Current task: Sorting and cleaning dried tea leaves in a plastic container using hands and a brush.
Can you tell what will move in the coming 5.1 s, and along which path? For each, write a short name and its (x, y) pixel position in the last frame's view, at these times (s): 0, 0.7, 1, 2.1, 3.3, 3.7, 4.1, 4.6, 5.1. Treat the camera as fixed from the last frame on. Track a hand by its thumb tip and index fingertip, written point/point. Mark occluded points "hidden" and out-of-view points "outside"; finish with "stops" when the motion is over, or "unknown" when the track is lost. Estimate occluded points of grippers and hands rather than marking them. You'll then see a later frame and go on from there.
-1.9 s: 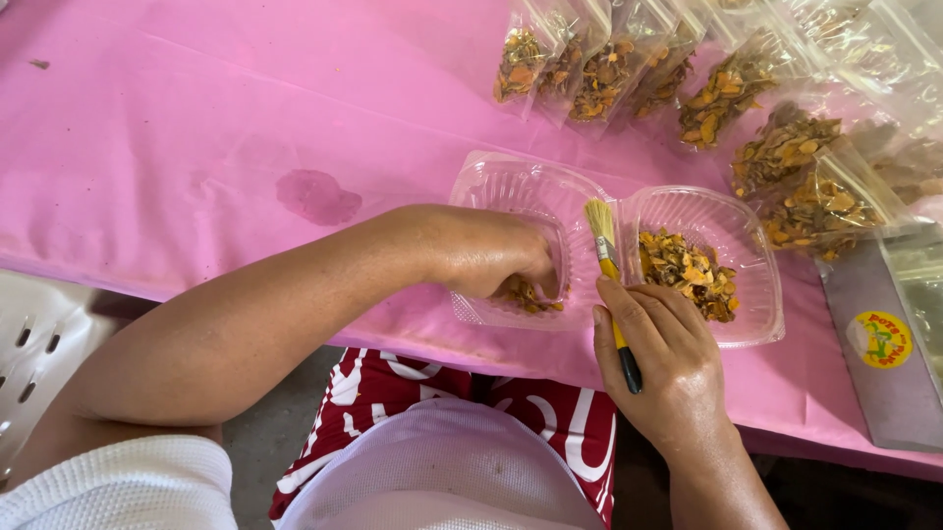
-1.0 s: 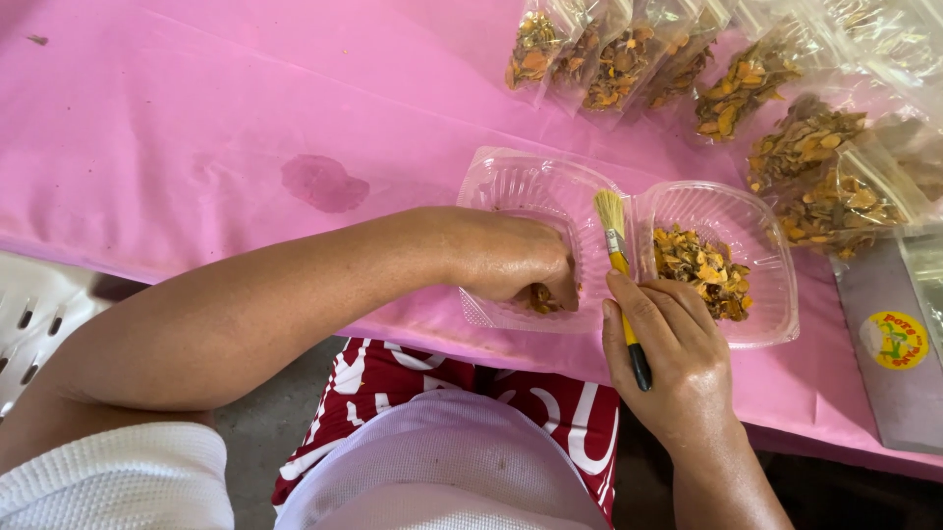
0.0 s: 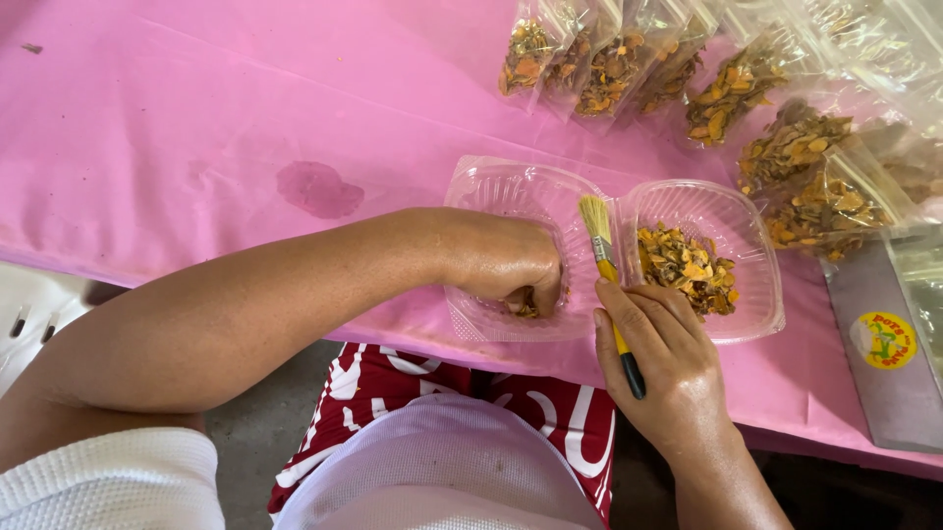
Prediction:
yellow paintbrush with black tip: (611, 289) (620, 293) (619, 292) (694, 327) (869, 412) (610, 295) (603, 292) stops
clear plastic clamshell container: (614, 255) (627, 257) (627, 257) (627, 257) (627, 257) (627, 257) (635, 270) stops
pinch of dried tea leaves: hidden hidden (533, 287) (555, 227) (649, 261) hidden hidden hidden hidden
left hand: (536, 311)/(505, 291) (509, 288)/(519, 276) (523, 284)/(529, 279) (574, 220)/(577, 211) (634, 262)/(607, 271) (496, 275)/(509, 288) (529, 257)/(553, 258) (501, 273)/(503, 299) (511, 281)/(511, 301)
right hand: (602, 312)/(599, 290) (605, 314)/(605, 292) (606, 312)/(606, 292) (711, 344)/(696, 312) (902, 417)/(874, 380) (602, 348)/(605, 301) (586, 330)/(590, 289) (591, 326)/(588, 289) (594, 323)/(590, 290)

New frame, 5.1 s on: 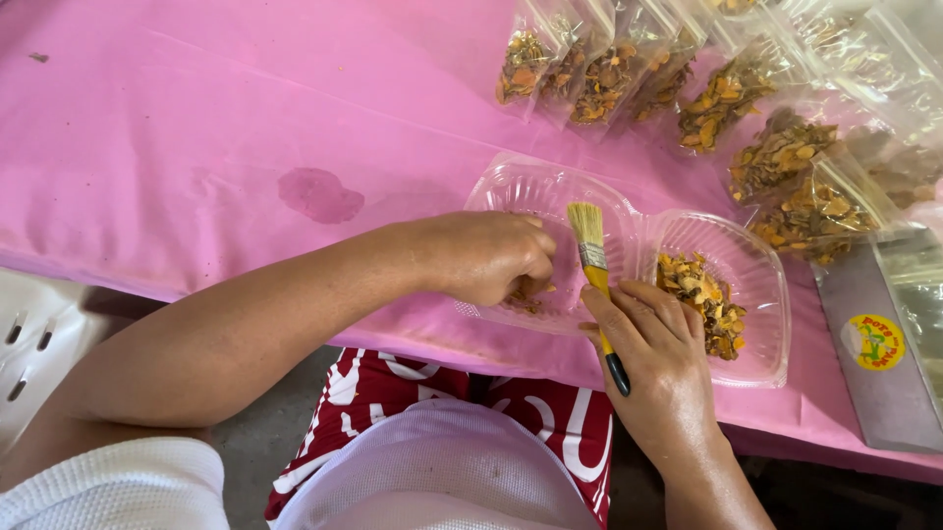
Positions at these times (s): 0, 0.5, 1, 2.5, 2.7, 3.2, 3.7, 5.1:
yellow paintbrush with black tip: (601, 293) (598, 296) (585, 297) (604, 300) (653, 308) (670, 349) (844, 400) (618, 325)
pinch of dried tea leaves: hidden hidden (511, 285) (536, 297) (543, 284) (560, 240) (607, 213) hidden
left hand: (510, 286)/(510, 305) (503, 282)/(502, 300) (516, 275)/(508, 286) (508, 286)/(512, 295) (514, 284)/(519, 293) (559, 256)/(573, 246) (611, 228)/(624, 215) (495, 333)/(497, 305)
right hand: (591, 326)/(587, 294) (593, 328)/(584, 295) (579, 319)/(571, 294) (590, 342)/(588, 303) (631, 351)/(642, 308) (690, 356)/(663, 326) (884, 408)/(839, 385) (612, 357)/(606, 325)

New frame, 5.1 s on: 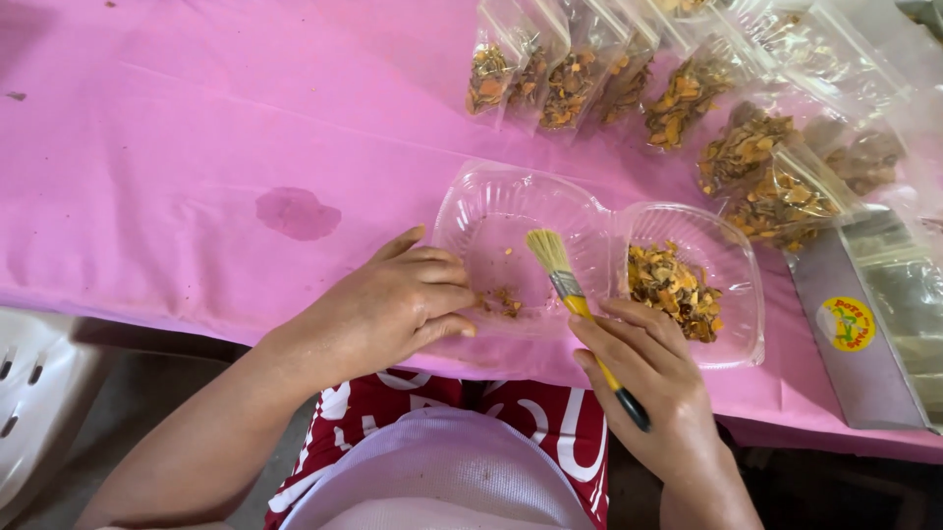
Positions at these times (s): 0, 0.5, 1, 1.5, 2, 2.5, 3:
yellow paintbrush with black tip: (586, 324) (582, 298) (579, 297) (576, 299) (578, 298) (628, 329) (865, 383)
clear plastic clamshell container: (603, 266) (591, 253) stops
pinch of dried tea leaf crumbs: (502, 302) (502, 302) (498, 298) (486, 293) (497, 288) (532, 229) hidden
left hand: (469, 339)/(470, 312) (487, 281)/(488, 288) (486, 296)/(478, 291) (483, 294)/(472, 282) (458, 285)/(476, 309) (538, 226)/(551, 210) (667, 216)/(673, 235)
right hand: (583, 356)/(574, 324) (583, 327)/(570, 302) (589, 326)/(566, 301) (584, 327)/(564, 302) (584, 324)/(569, 300) (625, 354)/(624, 323) (862, 391)/(874, 369)

